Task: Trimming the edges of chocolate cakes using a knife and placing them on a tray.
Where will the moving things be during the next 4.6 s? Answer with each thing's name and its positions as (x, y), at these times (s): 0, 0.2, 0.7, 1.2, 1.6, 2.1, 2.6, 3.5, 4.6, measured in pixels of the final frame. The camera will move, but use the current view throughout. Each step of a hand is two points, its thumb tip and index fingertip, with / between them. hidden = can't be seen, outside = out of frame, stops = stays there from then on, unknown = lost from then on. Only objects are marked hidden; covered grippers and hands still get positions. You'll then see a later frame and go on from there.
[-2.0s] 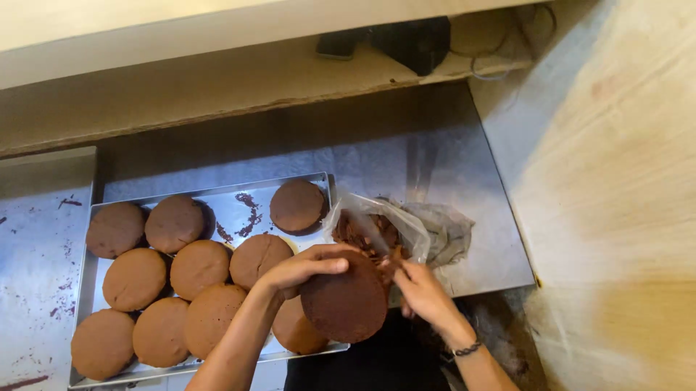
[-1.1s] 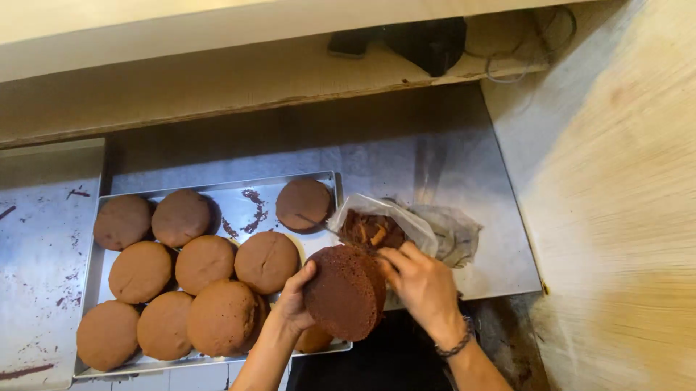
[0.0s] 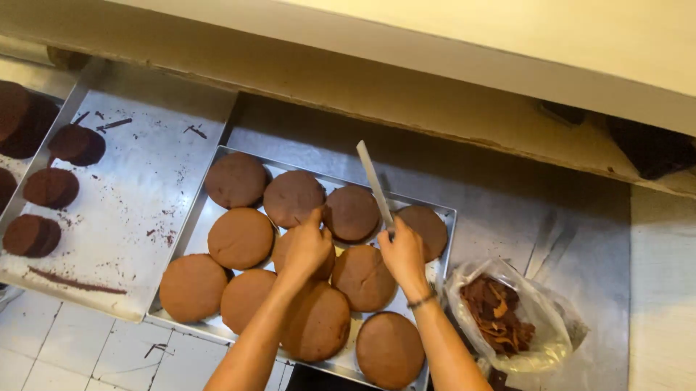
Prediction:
long knife: (377, 193) (363, 190) (381, 188) (473, 307) (504, 325) (526, 276) (577, 353) (542, 365) (508, 343)
round chocolate cake: (363, 278) (363, 278) (363, 278) (363, 278) (378, 292) (465, 311) (445, 301) (452, 333) (468, 372)
left hand: (326, 227)/(323, 206) (320, 228)/(316, 202) (328, 237)/(323, 223) (379, 271)/(348, 252) (392, 309)/(394, 256) (517, 374)/(496, 305) (449, 309)/(460, 294) (466, 327)/(472, 312) (515, 376)/(514, 354)
right hand: (384, 230)/(389, 218) (370, 220)/(377, 201) (385, 228)/(392, 219) (476, 361)/(466, 349) (509, 380)/(494, 364) (532, 322)/(491, 303) (579, 372)/(577, 360) (563, 390)/(575, 379) (547, 380)/(552, 364)

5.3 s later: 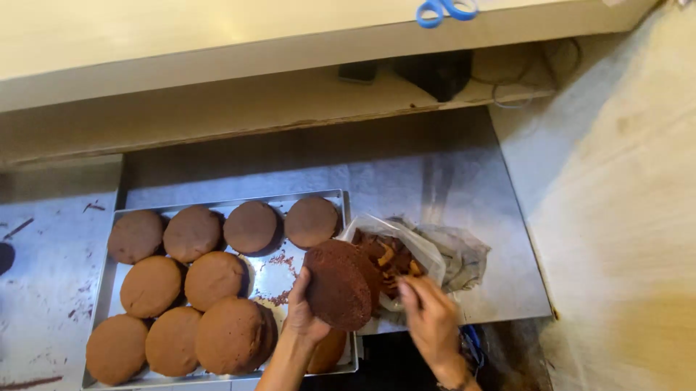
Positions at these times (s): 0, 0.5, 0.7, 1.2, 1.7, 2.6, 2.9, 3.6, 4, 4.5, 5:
long knife: (394, 280) (402, 294) (359, 273) (389, 291) (411, 251) (391, 297) (372, 279) (366, 255) (308, 223) (327, 201) (325, 194)
round chocolate cake: (341, 285) (345, 298) (350, 310) (353, 325) (374, 301) (341, 314) (348, 316) (333, 294) (289, 266) (310, 213) (312, 215)
left hand: (303, 270)/(334, 257) (315, 271)/(341, 258) (330, 279)/(351, 267) (359, 298)/(374, 286) (341, 254)/(372, 252) (317, 281)/(345, 267) (335, 293)/(355, 279) (288, 290)/(305, 267) (244, 272)/(251, 253) (272, 221)/(273, 213) (249, 226)/(248, 216)
right hand: (402, 287)/(398, 282) (423, 305)/(423, 287) (409, 297)/(409, 280) (415, 305)/(417, 290) (415, 282)/(395, 290) (418, 306)/(416, 287) (410, 298)/(410, 283) (350, 296)/(356, 283) (293, 260)/(306, 245) (313, 218)/(320, 212) (317, 226)/(323, 218)

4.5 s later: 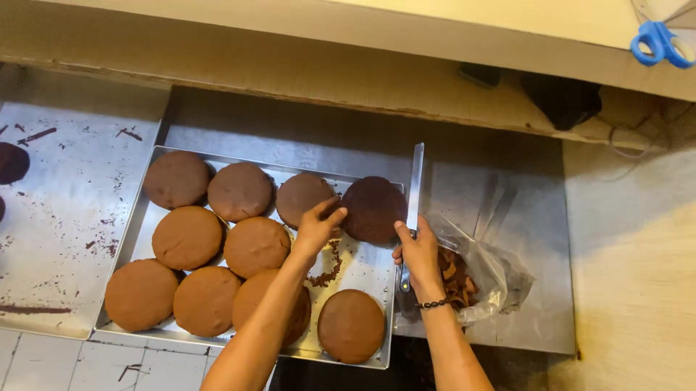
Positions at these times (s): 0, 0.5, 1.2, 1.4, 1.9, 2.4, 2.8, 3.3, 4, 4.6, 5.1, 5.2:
long knife: (413, 209) (415, 202) (386, 276) (380, 295) (426, 305) (431, 222) (490, 311) (479, 333) (483, 340) (489, 281) (464, 312) (480, 327)
round chocolate cake: (351, 326) (351, 326) (351, 326) (351, 326) (380, 347) (417, 291) (410, 297) (437, 338) (449, 362) (434, 312) (426, 325) (429, 327)
left hand: (345, 211)/(341, 200) (322, 210)/(319, 198) (285, 287)/(279, 276) (356, 314)/(347, 289) (380, 359)/(383, 315) (430, 344)/(409, 293) (382, 289)/(395, 272) (422, 307)/(434, 289) (462, 331)/(462, 319) (396, 297)/(421, 284) (406, 286)/(424, 282) (410, 289)/(429, 285)
right hand: (397, 222)/(399, 216) (400, 233)/(402, 224) (394, 318)/(395, 309) (394, 336)/(398, 330) (432, 349)/(430, 345) (445, 293)/(419, 283) (499, 332)/(500, 323) (500, 353)/(507, 340) (507, 360)/(513, 348) (488, 318)/(465, 312) (492, 338)/(496, 320) (498, 351)/(506, 332)

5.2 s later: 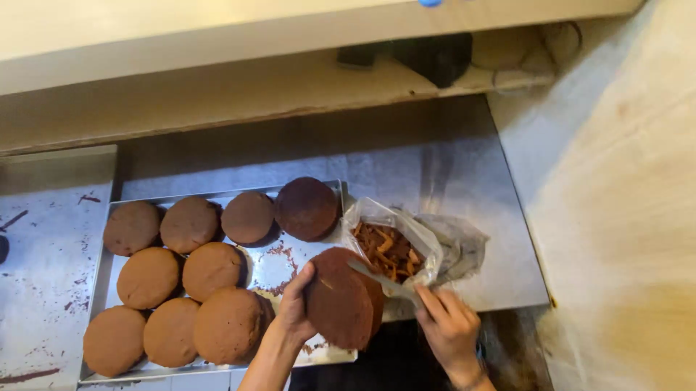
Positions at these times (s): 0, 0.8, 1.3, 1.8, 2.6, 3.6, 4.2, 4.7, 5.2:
long knife: (391, 285) (376, 280) (403, 235) (379, 273) (366, 280) (378, 265) (302, 275) (267, 253) (297, 266)
round chocolate cake: (343, 298) (355, 318) (358, 279) (351, 296) (354, 321) (296, 309) (310, 312) (224, 272) (237, 212)
left hand: (311, 265)/(341, 258) (365, 293)/(375, 283) (306, 261)/(349, 255) (317, 267)/(346, 260) (355, 295)/(370, 280) (306, 329)/(293, 292) (292, 321)/(269, 305) (184, 282)/(189, 254) (196, 244)/(185, 219)
right hand: (415, 303)/(415, 282) (412, 300)/(414, 284) (407, 270)/(384, 282) (413, 292)/(419, 278) (407, 297)/(406, 281) (389, 303)/(383, 307) (313, 314)/(325, 294) (255, 296)/(262, 278) (292, 308)/(296, 300)

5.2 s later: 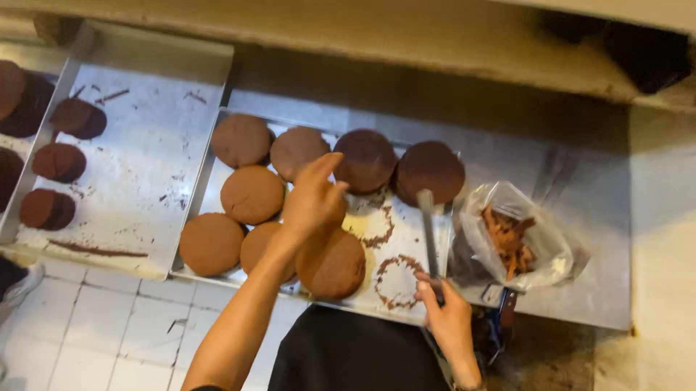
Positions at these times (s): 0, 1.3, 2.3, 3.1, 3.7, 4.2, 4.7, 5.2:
long knife: (431, 248) (527, 304) (554, 294) (544, 236) (551, 241) (552, 282) (521, 276) (549, 300)
round chocolate cake: (331, 263) (458, 287) (507, 306) (497, 295) (496, 268) (470, 264) (501, 308) (503, 321)
left hand: (349, 197)/(344, 169) (454, 274)/(458, 255) (541, 293)/(532, 283) (527, 283)/(519, 254) (497, 239)/(498, 226) (463, 246)/(474, 239) (514, 279)/(511, 268) (538, 299)/(528, 291)
right hand: (422, 288)/(418, 279) (551, 332)/(556, 323) (578, 312)/(579, 300) (542, 276)/(538, 263) (546, 270)/(521, 268) (579, 305)/(580, 291) (559, 308)/(567, 290) (576, 321)/(580, 304)

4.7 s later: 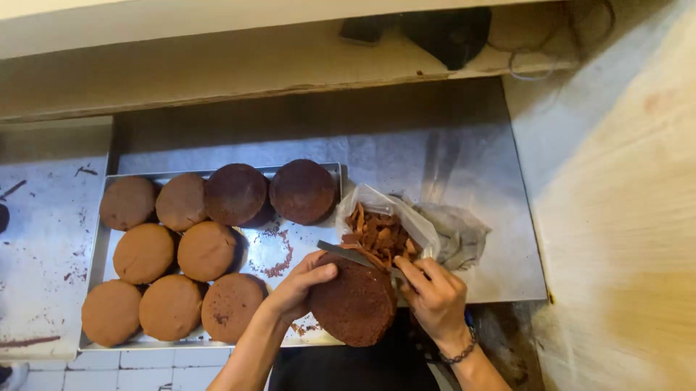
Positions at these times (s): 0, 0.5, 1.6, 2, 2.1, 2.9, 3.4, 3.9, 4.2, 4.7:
long knife: (364, 261) (392, 278) (385, 262) (367, 271) (369, 270) (396, 278) (424, 260) (330, 261) (314, 270) (324, 272)
round chocolate cake: (351, 298) (353, 310) (341, 277) (354, 302) (354, 304) (346, 310) (340, 310) (289, 292) (282, 289) (282, 289)
left hand: (331, 269)/(354, 256) (357, 283)/(373, 275) (309, 248)/(337, 237) (337, 271)/(361, 257) (338, 274)/(363, 259) (363, 309)/(378, 283) (330, 284)/(358, 265) (296, 321)/(286, 286) (261, 287)/(264, 254) (210, 280)/(209, 271)
right hand: (409, 283)/(406, 264) (421, 293)/(419, 275) (411, 278)/(414, 262) (408, 281)/(407, 266) (409, 281)/(406, 263) (428, 295)/(427, 279) (436, 278)/(436, 270) (345, 295)/(346, 296) (322, 303)/(328, 288) (325, 310)/(337, 306)

